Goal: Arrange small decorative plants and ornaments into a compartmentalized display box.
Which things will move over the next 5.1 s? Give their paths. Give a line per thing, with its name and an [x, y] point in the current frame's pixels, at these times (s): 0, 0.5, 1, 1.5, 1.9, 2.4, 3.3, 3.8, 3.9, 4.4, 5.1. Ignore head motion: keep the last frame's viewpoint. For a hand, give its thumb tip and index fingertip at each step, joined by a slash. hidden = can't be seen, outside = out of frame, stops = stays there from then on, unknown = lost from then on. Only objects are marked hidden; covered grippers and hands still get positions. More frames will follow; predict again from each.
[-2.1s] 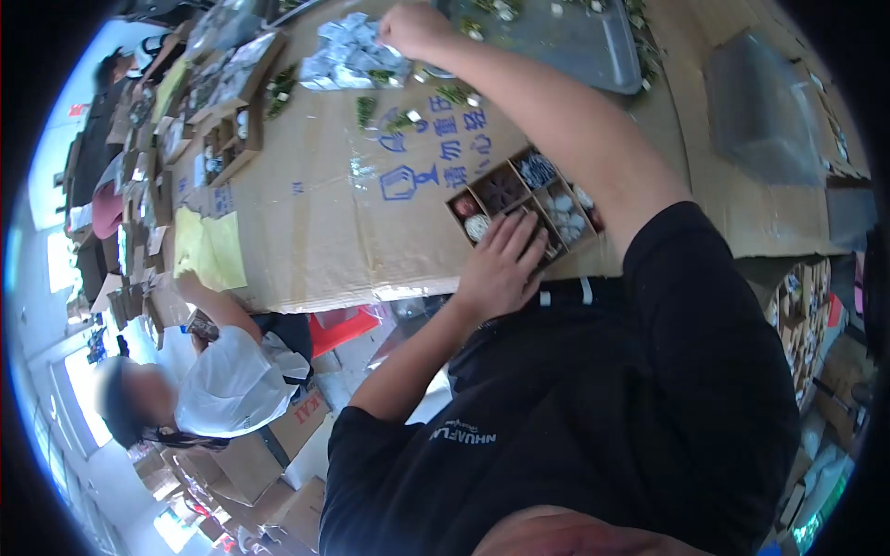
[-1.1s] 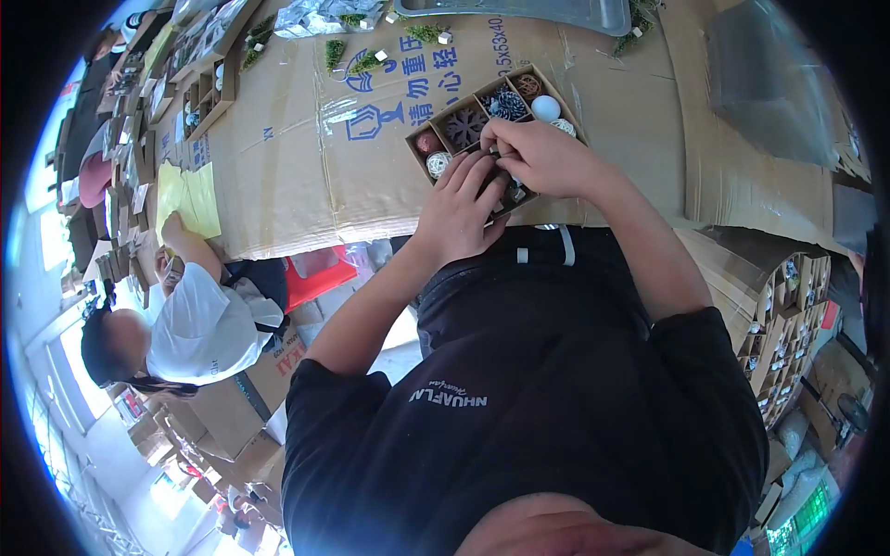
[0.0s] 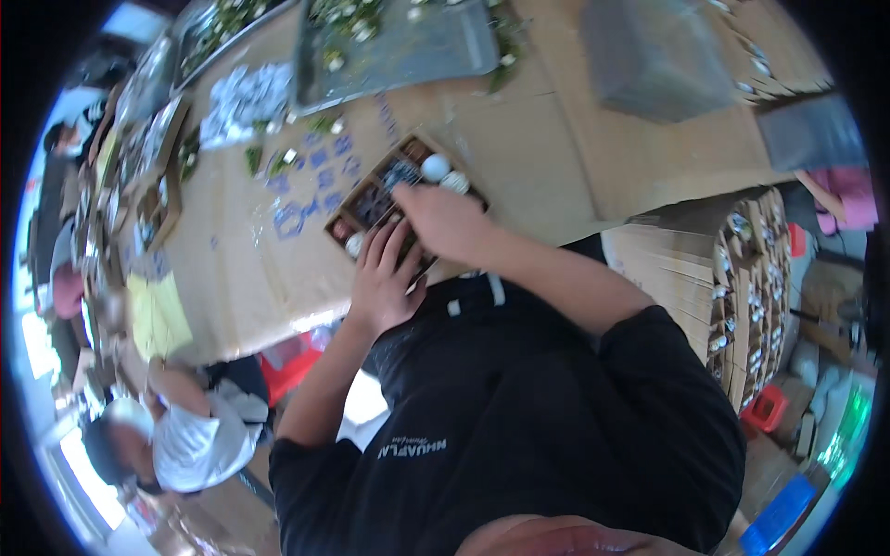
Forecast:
compartment box of ornaments: [405, 208] [405, 208] [405, 208] [405, 208] [405, 208] [405, 208] [396, 230] [255, 250] [228, 252] [195, 274] [195, 274]
clear plastic lid: hidden [671, 33] [684, 37] [680, 34] [783, 82] [428, 209] [396, 230] [255, 247] [225, 253] [192, 275] [192, 275]
left hand: [421, 279]/[422, 240] [416, 281]/[428, 232] [391, 282]/[368, 219] [368, 287]/[342, 238] [362, 272]/[335, 224] [324, 260]/[368, 245] [362, 276]/[325, 250] [242, 271]/[195, 279] [235, 266]/[188, 267] [525, 255]/[533, 236] [640, 172]/[673, 143]
right hand: [417, 217]/[414, 205] [668, 79]/[673, 73] [697, 62]/[699, 68] [692, 57]/[690, 64] unknown

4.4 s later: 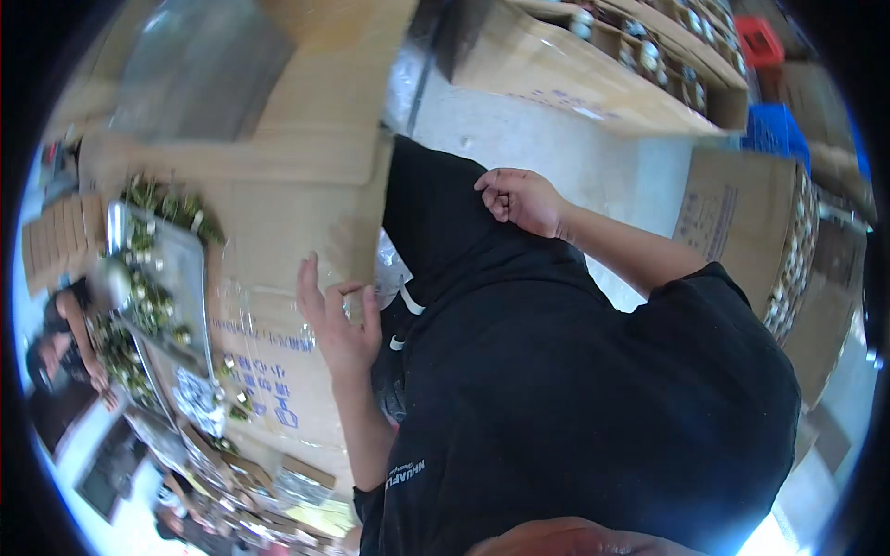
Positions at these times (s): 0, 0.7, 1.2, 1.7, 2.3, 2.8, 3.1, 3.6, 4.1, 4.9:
clear plastic lid: hidden hidden hidden [558, 207] [561, 208] [565, 209] [560, 133] [140, 75] [163, 63] [163, 63]
left hand: [365, 289]/[349, 274] [361, 77]/[329, 33] [328, 80]/[315, 34] [310, 76]/[255, 25] [304, 108]/[258, 55] [461, 87]/[431, 47] [324, 305]/[307, 281] [350, 379]/[329, 374] [384, 362]/[331, 373] [381, 389]/[346, 385]
right hand: [491, 177]/[480, 188] [550, 298]/[554, 311] [556, 248]/[553, 249] [524, 207]/[528, 209] [562, 248]/[563, 254] [562, 178]/[558, 175] [612, 77]/[604, 68] [158, 79]/[149, 91] unknown

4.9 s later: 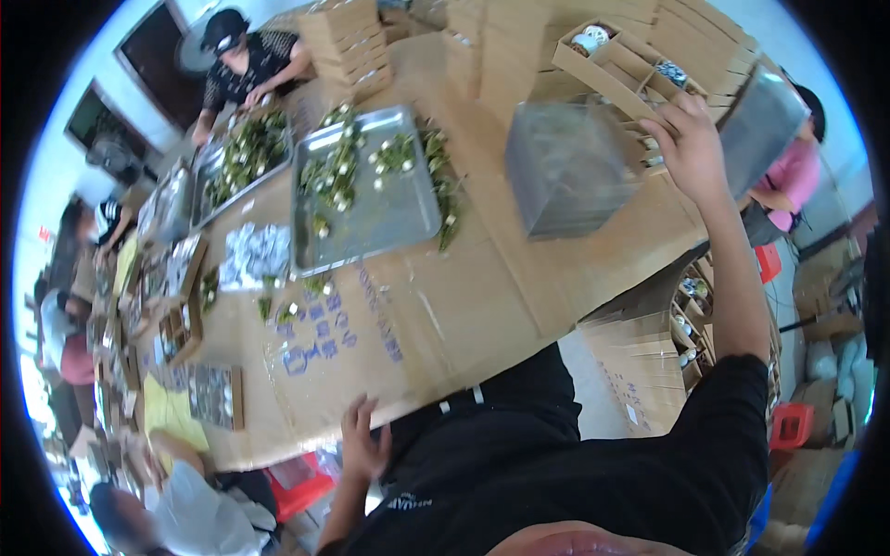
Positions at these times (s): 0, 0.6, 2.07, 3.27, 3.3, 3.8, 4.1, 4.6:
compartment box of ornaments: [629, 72] [407, 343] stops
bunch of miniature green trees: hidden [335, 189] [347, 176] [390, 315] [389, 317] [388, 320] [390, 320] [346, 317]
left hand: [386, 429]/[373, 399] [335, 387]/[326, 364] [334, 387]/[329, 364] [374, 315]/[366, 302] [375, 318]/[367, 304] [385, 336]/[372, 322] [389, 342]/[378, 330] [330, 327]/[327, 313]
right hand: [649, 122]/[660, 118] [444, 358]/[450, 352] [364, 191]/[365, 182] [412, 288]/[410, 292] [413, 288]/[410, 292] [412, 305]/[407, 303] [412, 311]/[408, 300] [411, 328]/[410, 331]

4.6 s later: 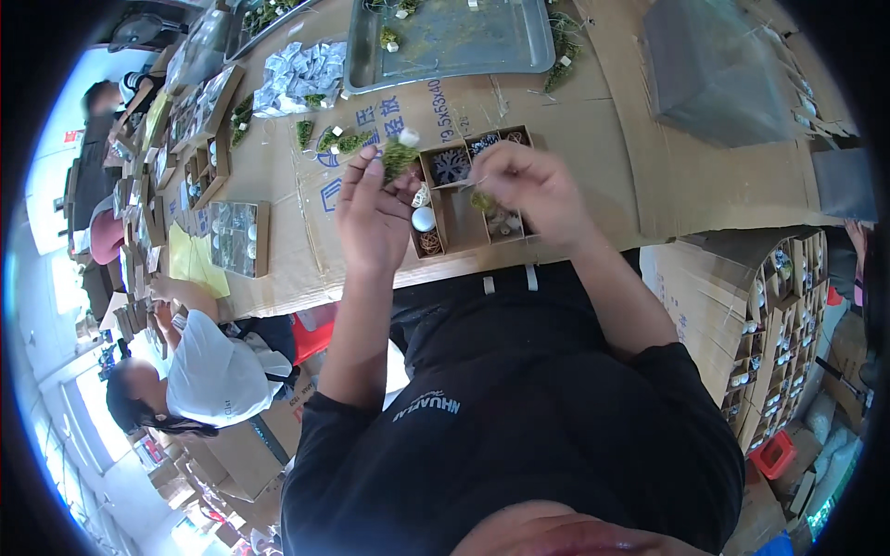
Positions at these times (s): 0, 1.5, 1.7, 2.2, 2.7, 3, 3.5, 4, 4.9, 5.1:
bunch of miniature green trees: [398, 156] [454, 196] [439, 201] [464, 214] [479, 222] [484, 219] [475, 223] [473, 221] stops
miniature green tree: hidden hidden hidden hidden [556, 32] [556, 32] [621, 55] [664, 71] [617, 137] [617, 136]
miniature green tree: hidden hidden hidden hidden hidden [568, 53] [577, 51] [609, 122] stops
left hand: [374, 167]/[373, 148] [491, 207]/[495, 191] [444, 202]/[468, 185] [482, 225]/[434, 171] [477, 250]/[468, 215] [483, 249]/[474, 214] [484, 250]/[470, 205] [531, 200]/[524, 154] [455, 213]/[458, 195] [467, 203]/[469, 184]
right hand: [487, 182]/[484, 186] [475, 163]/[491, 164] [474, 271]/[467, 239] [463, 201]/[463, 198] [504, 83]/[504, 78] [580, 15]/[579, 20] [637, 32]/[649, 9] [731, 29]/outside [610, 164]/[616, 161] [620, 160]/[622, 163]

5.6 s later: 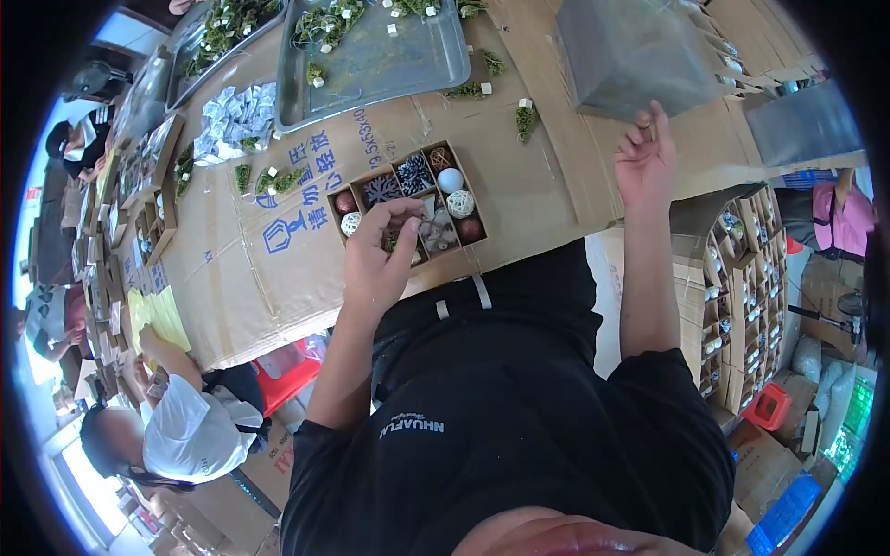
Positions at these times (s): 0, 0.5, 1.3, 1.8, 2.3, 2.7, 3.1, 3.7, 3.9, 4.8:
miniature green tree: [575, 134] [610, 134] [404, 222] [404, 264] [399, 275] hidden hidden hidden hidden hidden
miniature green tree: [526, 121] [524, 120] [401, 254] [394, 265] [390, 272] hidden hidden hidden hidden hidden
left hand: [410, 223]/[414, 205] [411, 231]/[415, 212] [417, 220]/[431, 202] [388, 240]/[406, 246] [385, 248]/[419, 218] [399, 245]/[423, 227] [404, 248]/[385, 189] [413, 261]/[456, 227] [399, 268]/[440, 215] [397, 295]/[411, 225]
right hand: [663, 116]/[653, 102] [534, 143]/[541, 143] [447, 272]/[410, 202] [432, 314]/[401, 275] [431, 304]/[395, 268] [434, 301]/[391, 277] [408, 242]/[422, 258] [415, 257]/[412, 268] [410, 251]/[402, 267] [647, 76]/[646, 70]

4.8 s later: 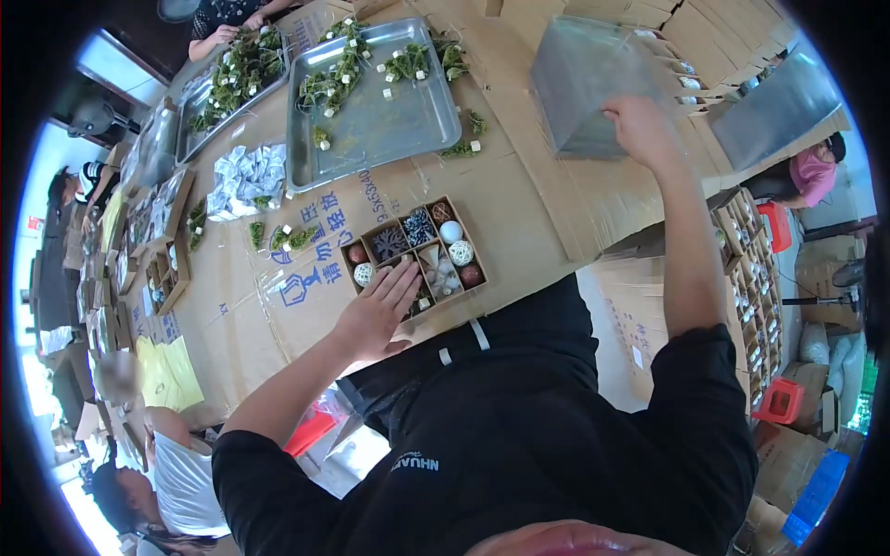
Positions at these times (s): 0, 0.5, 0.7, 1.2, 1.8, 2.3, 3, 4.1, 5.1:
clear plastic lid: [601, 75] [687, 102] [474, 243] [408, 265] [411, 271] [284, 317] [206, 358] stops
compartment box of ornaments: [413, 260] [413, 260] [413, 260] [413, 260] [409, 272] [286, 317] [211, 356] stops
compartment box of ornaments: hidden hidden hidden hidden hidden [644, 49] [664, 49] [418, 268] [418, 268]
bunch of miniature green trees: [463, 146] [463, 146] [463, 146] [463, 146] [463, 146] [463, 146] [463, 146] [463, 146] [501, 164]
left hand: [410, 343]/[419, 276] [407, 315]/[388, 250] [362, 311]/[338, 243] [351, 267]/[331, 262] [367, 302]/[347, 291] [341, 326]/[295, 311] [332, 339]/[316, 322] [332, 293]/[329, 292] [331, 292]/[328, 291]
right hand: [613, 115]/[612, 109] [710, 94]/[693, 71] [602, 130]/[575, 125] [455, 208]/[468, 199] [464, 252]/[473, 232] [382, 308]/[370, 284] [698, 83]/[704, 78] [479, 139]/[488, 123] [442, 159]/[452, 158]

